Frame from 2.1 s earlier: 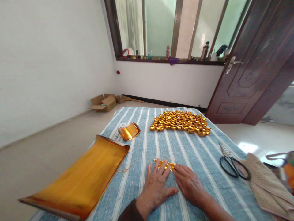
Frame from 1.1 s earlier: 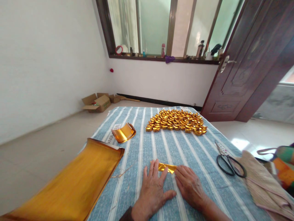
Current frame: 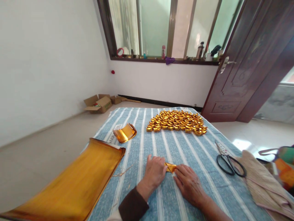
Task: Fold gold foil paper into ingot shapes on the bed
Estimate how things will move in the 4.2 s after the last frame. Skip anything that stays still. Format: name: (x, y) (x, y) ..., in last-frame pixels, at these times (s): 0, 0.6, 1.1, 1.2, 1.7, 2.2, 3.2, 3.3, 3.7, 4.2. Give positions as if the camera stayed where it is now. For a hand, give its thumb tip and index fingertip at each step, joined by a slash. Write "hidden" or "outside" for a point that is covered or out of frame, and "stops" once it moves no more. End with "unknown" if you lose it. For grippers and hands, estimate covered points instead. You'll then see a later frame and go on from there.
small folded gold foil paper: (170, 168) (169, 168) (170, 160) (170, 159) (164, 165) (161, 161) (160, 154) stops
left hand: (166, 165)/(165, 166) (163, 171)/(164, 171) (167, 163)/(166, 167) (167, 162)/(166, 165) (167, 163)/(166, 161) (162, 160)/(162, 160) (155, 157)/(156, 153) (155, 158)/(156, 157) (154, 160)/(155, 161) (153, 160)/(157, 160)
right hand: (176, 175)/(173, 175) (177, 173)/(173, 171) (173, 155)/(171, 157) (172, 154)/(170, 158) (170, 156)/(169, 160) (165, 155)/(165, 157) (161, 153)/(160, 156) stops

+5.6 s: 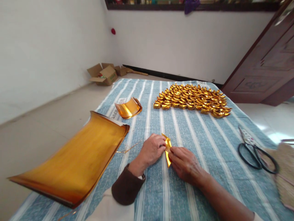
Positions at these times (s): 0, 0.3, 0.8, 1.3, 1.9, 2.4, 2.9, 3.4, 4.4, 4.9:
left hand: (165, 147)/(168, 150) (166, 150)/(167, 152) (167, 152)/(167, 150) (167, 153)/(168, 149) (166, 153)/(168, 150) (164, 150)/(169, 150) (165, 147)/(168, 147) stops
right hand: (171, 159)/(168, 159) (170, 161)/(166, 158) (171, 160)/(167, 158) (172, 157)/(169, 158) (170, 151)/(171, 156) (169, 150)/(172, 155) (169, 150)/(171, 155) stops

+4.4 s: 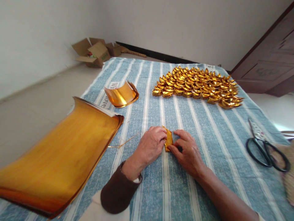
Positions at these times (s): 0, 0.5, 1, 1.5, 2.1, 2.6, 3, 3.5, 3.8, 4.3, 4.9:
left hand: (164, 140)/(168, 141) (165, 140)/(168, 142) (165, 139)/(168, 142) (163, 139)/(168, 142) (161, 140)/(167, 142) (162, 140)/(166, 143) (163, 135)/(167, 133) (167, 133)/(164, 142) (169, 131)/(168, 143) (171, 134)/(170, 139) (169, 135)/(169, 138)
right hand: (170, 145)/(172, 150) (170, 144)/(173, 148) (169, 146)/(169, 147) (167, 146)/(169, 147) (166, 147)/(170, 148) (169, 147)/(169, 143) (169, 146)/(170, 149) (172, 152)/(166, 156) (171, 160)/(163, 164) (170, 157)/(163, 160) (171, 152)/(167, 152)

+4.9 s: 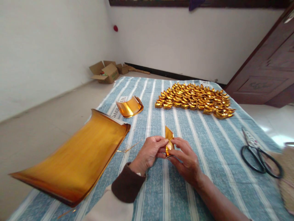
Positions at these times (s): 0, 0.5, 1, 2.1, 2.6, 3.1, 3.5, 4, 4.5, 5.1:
small folded gold foil paper: (169, 142) (171, 139) (173, 138) (173, 139) (175, 149) (172, 153) (171, 154) (171, 153) (170, 150) (169, 149)
left hand: (169, 140)/(169, 143) (171, 142)/(171, 144) (173, 143)/(174, 146) (171, 143)/(173, 145) (170, 146)/(176, 147) (170, 151)/(173, 151) (171, 152)/(174, 153) (170, 154)/(173, 154) (170, 154)/(174, 152) (165, 151)/(171, 144)
right hand: (170, 155)/(167, 155) (172, 148)/(173, 152) (172, 146)/(176, 150) (175, 146)/(178, 137) (178, 148)/(172, 149) (173, 157)/(171, 158) (173, 161)/(169, 160) (173, 159)/(170, 159) (172, 153)/(170, 155) (171, 151)/(173, 155)

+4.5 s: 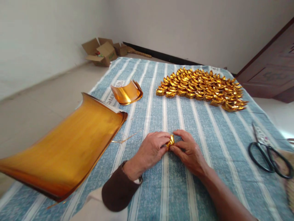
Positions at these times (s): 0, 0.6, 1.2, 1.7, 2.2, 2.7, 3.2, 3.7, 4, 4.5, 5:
left hand: (170, 147)/(174, 145) (164, 143)/(172, 137) (166, 138)/(171, 138) (170, 141)/(170, 137) (173, 140)/(172, 137) (174, 141)/(173, 138) stops
right hand: (172, 146)/(170, 148) (171, 144)/(173, 148) (171, 143)/(173, 148) (173, 142)/(172, 145) (176, 139)/(177, 147) (177, 140)/(178, 147) (178, 140)/(179, 148) (177, 141)/(180, 149) (178, 140)/(180, 149) (178, 141)/(179, 149) (174, 144)/(175, 151)

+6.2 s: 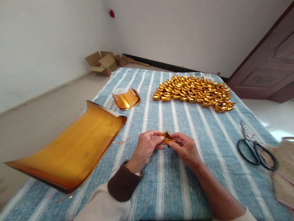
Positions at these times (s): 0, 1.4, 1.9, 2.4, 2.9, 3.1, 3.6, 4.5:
left hand: (166, 137)/(164, 135) (167, 133)/(168, 133) (166, 133)/(168, 134) (167, 133)/(169, 135) (168, 134)/(171, 136) (168, 134)/(171, 137) (168, 134)/(171, 136) (167, 134)/(170, 134)
right hand: (168, 142)/(168, 139) (170, 140)/(168, 132) (169, 141)/(168, 132) (169, 141)/(168, 133) (169, 141)/(166, 135) (169, 141)/(166, 135) (168, 142)/(167, 134) (170, 143)/(165, 141)

